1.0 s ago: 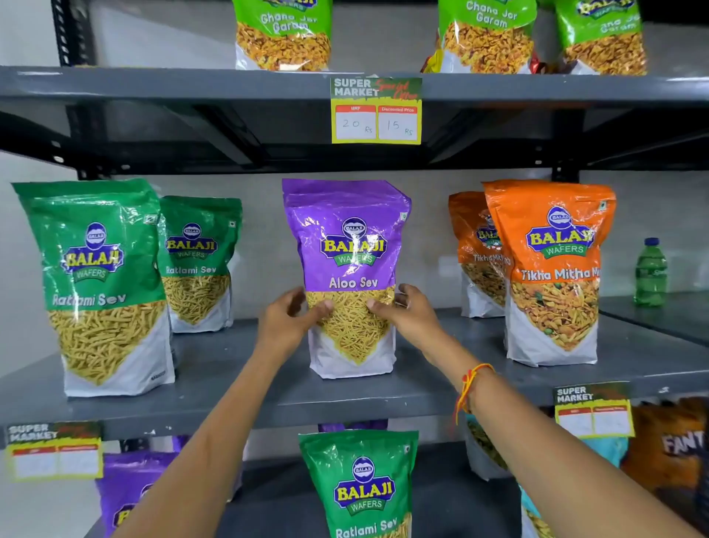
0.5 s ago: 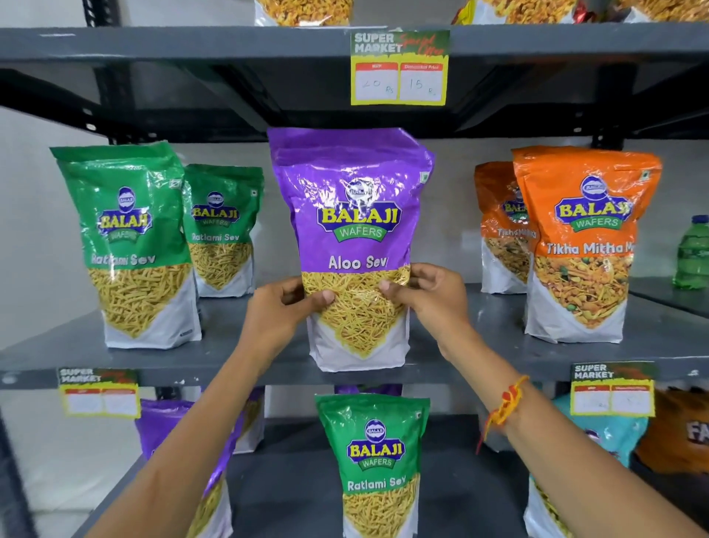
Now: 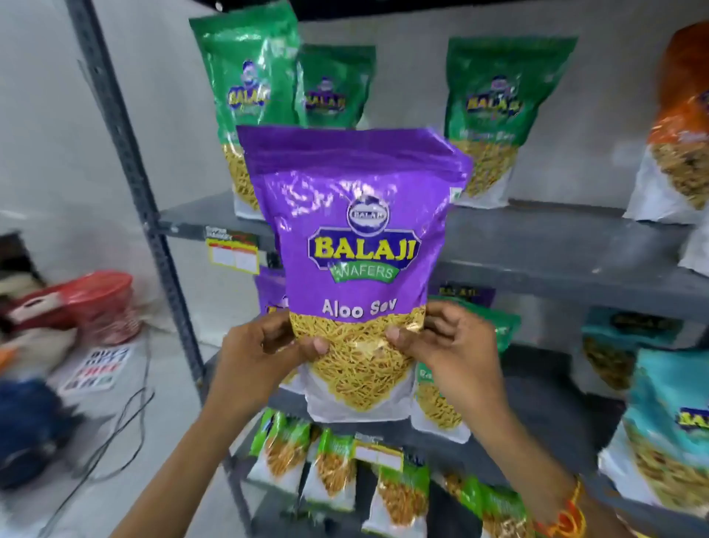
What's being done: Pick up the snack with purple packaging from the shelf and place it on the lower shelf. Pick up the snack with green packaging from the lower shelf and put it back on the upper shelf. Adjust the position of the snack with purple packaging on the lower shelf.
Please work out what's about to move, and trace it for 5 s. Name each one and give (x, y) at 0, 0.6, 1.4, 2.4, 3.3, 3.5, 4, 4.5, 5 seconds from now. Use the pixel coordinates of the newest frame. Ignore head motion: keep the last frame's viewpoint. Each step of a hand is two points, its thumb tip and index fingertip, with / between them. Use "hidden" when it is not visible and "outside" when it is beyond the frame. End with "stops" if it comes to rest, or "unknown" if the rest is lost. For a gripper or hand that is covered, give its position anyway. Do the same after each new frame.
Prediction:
purple Balaji Aloo Sev packet: (357, 283) (342, 349) (355, 341) (355, 341) (355, 341) (355, 341) (355, 341) (355, 341) (353, 358)
green Balaji Ratlami Sev packet: (443, 383) (443, 383) (443, 383) (530, 275) (484, 133) (484, 134) (487, 137) (480, 161) (480, 161)
left hand: (329, 347)/(326, 325) (333, 381)/(328, 367) (427, 403)/(407, 376) (491, 349)/(479, 325) (461, 191)/(455, 182) (461, 217)/(460, 201) (463, 219)/(456, 205) (397, 309)/(391, 300) (342, 400)/(326, 372)
right hand: (385, 337)/(399, 316) (364, 379)/(370, 366) (465, 401)/(495, 394) (560, 367)/(590, 338) (503, 190)/(510, 188) (485, 220)/(495, 204) (486, 220)/(498, 211) (407, 291)/(409, 288) (359, 394)/(372, 376)

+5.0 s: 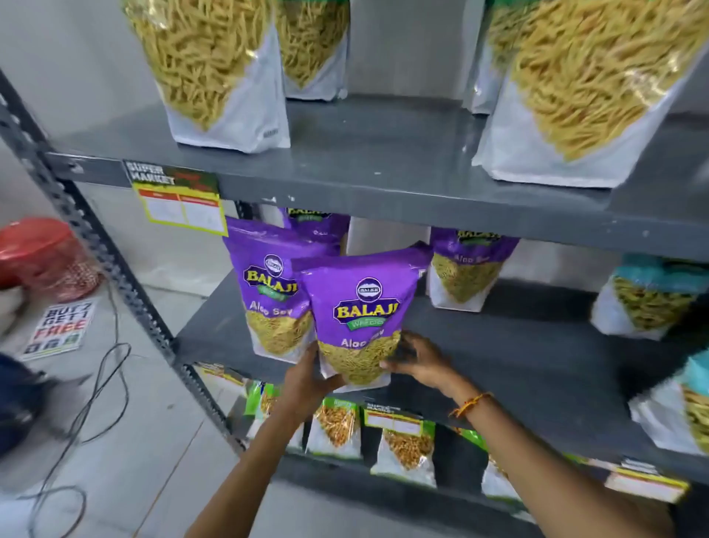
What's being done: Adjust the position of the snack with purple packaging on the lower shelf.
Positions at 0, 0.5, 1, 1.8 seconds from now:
purple Balaji Aloo Sev packet: (361, 325) (473, 324) (478, 325) (475, 336)
left hand: (354, 378)/(328, 342) (444, 360)/(429, 331) (471, 363)/(442, 332) (465, 376)/(441, 347)
right hand: (372, 367)/(383, 340) (482, 376)/(484, 356) (478, 370)/(485, 360) (478, 379)/(487, 370)

